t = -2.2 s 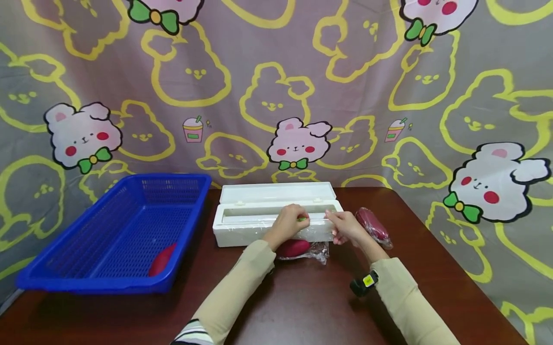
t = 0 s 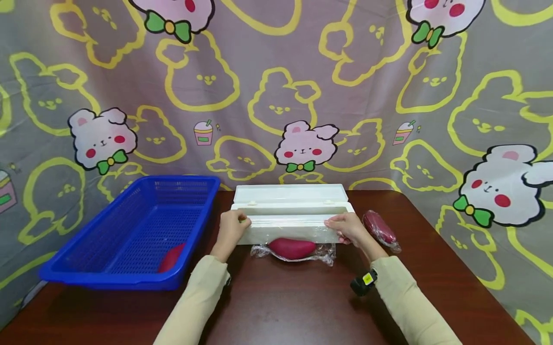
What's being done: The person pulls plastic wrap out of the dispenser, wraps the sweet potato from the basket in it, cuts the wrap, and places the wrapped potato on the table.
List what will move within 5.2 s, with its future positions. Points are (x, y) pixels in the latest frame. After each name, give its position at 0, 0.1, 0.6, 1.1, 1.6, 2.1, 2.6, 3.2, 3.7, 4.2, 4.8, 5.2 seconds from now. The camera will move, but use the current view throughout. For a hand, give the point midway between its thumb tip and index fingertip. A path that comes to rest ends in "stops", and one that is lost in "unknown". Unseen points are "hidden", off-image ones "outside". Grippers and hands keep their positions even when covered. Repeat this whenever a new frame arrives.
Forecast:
green sliding cutter: (241, 220) (240, 220) hidden hidden hidden hidden (234, 222) (234, 222) (234, 222) stops
left hand: (249, 222) (245, 221) (238, 223) (238, 220) (238, 220) (249, 218) (239, 216) (240, 220) stops
right hand: (325, 224) (325, 224) (326, 224) (327, 224) (329, 223) (329, 219) (332, 219) (314, 211) (253, 221) (245, 226) (253, 224) (259, 223)

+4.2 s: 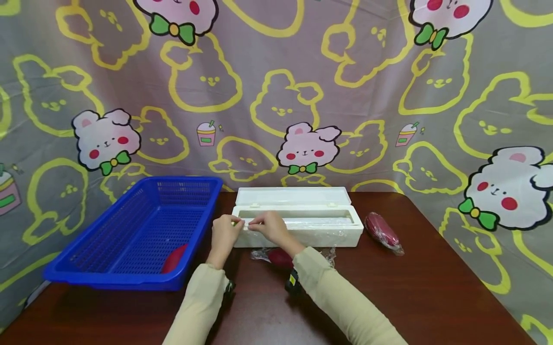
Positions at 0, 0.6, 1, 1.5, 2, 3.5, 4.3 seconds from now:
purple sweet potato: (282, 258) (282, 258) (282, 258) (282, 258) (282, 258) (282, 258) (293, 263)
clear plastic wrap sheet: (276, 249) (276, 249) (276, 249) (276, 249) (276, 249) (289, 247) (298, 258)
left hand: (241, 221) (238, 222) (238, 221) (239, 219) (249, 217) (272, 253) (270, 267)
right hand: (247, 227) (255, 225) (261, 224) (253, 230) (251, 232) (329, 231) (334, 261)

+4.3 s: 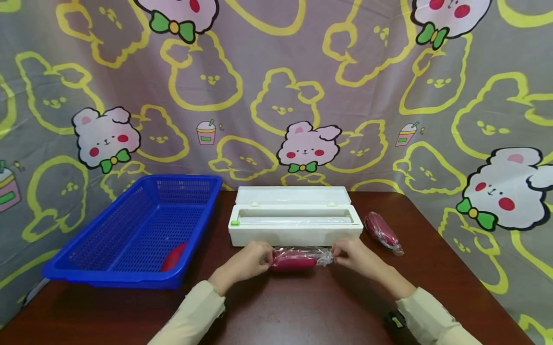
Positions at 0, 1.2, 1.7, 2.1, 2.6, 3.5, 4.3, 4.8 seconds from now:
purple sweet potato: (294, 262) (295, 279) (301, 290) (301, 289) (301, 288) (305, 274) (311, 285) (326, 276)
clear plastic wrap sheet: (298, 257) (295, 279) (295, 292) (297, 291) (301, 284) (305, 274) (311, 287) (326, 277)
left hand: (269, 266) (283, 280) (287, 292) (284, 295) (275, 284) (296, 278) (307, 286) (307, 270)
right hand: (334, 260) (311, 283) (321, 294) (320, 292) (321, 290) (312, 274) (316, 284) (334, 275)

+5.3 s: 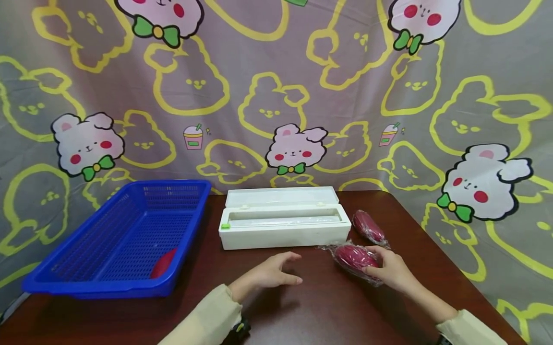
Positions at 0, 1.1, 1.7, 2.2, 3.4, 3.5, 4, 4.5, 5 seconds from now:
clear plastic wrap sheet: hidden hidden (287, 223) (287, 223) (291, 220) (292, 220) (290, 213) stops
left hand: (301, 270) (303, 279) (262, 231) (244, 222) (253, 219) (257, 219) (253, 216) (254, 211) (250, 209)
right hand: (363, 261) (366, 258) (345, 233) (327, 218) (326, 221) (326, 221) (327, 216) stops

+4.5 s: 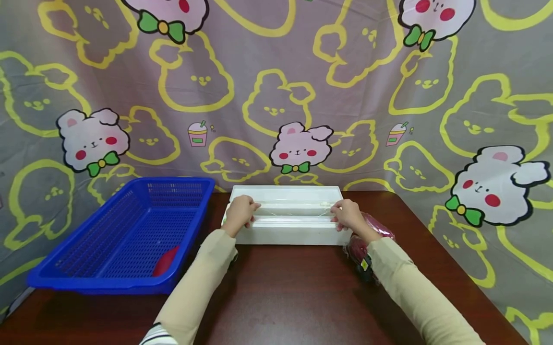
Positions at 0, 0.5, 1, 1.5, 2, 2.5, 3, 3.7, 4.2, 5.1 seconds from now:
clear plastic wrap sheet: (295, 211) (293, 210) (291, 209) (290, 206) (290, 203) (290, 201) (289, 200) (288, 197) (289, 195) (289, 190)
left hand: (257, 210) (254, 208) (252, 204) (251, 200) (251, 196) (250, 192) (249, 190) (248, 186) (248, 181) (247, 172)
right hand: (332, 212) (332, 212) (330, 209) (329, 205) (330, 198) (332, 194) (331, 191) (328, 185) (329, 181) (332, 172)

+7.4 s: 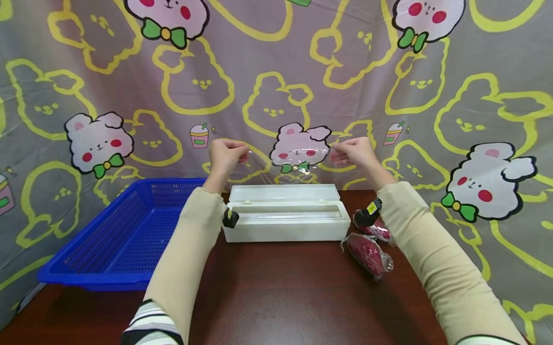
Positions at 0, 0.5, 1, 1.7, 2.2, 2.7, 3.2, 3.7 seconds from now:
clear plastic wrap sheet: (288, 174) (288, 171) (287, 169) (288, 166) (288, 163) (291, 162) (294, 174) (301, 221)
left hand: (247, 146) (245, 140) (244, 135) (244, 127) (243, 122) (250, 123) (246, 154) (247, 231)
right hand: (331, 147) (334, 140) (335, 135) (335, 128) (338, 123) (347, 122) (360, 142) (377, 210)

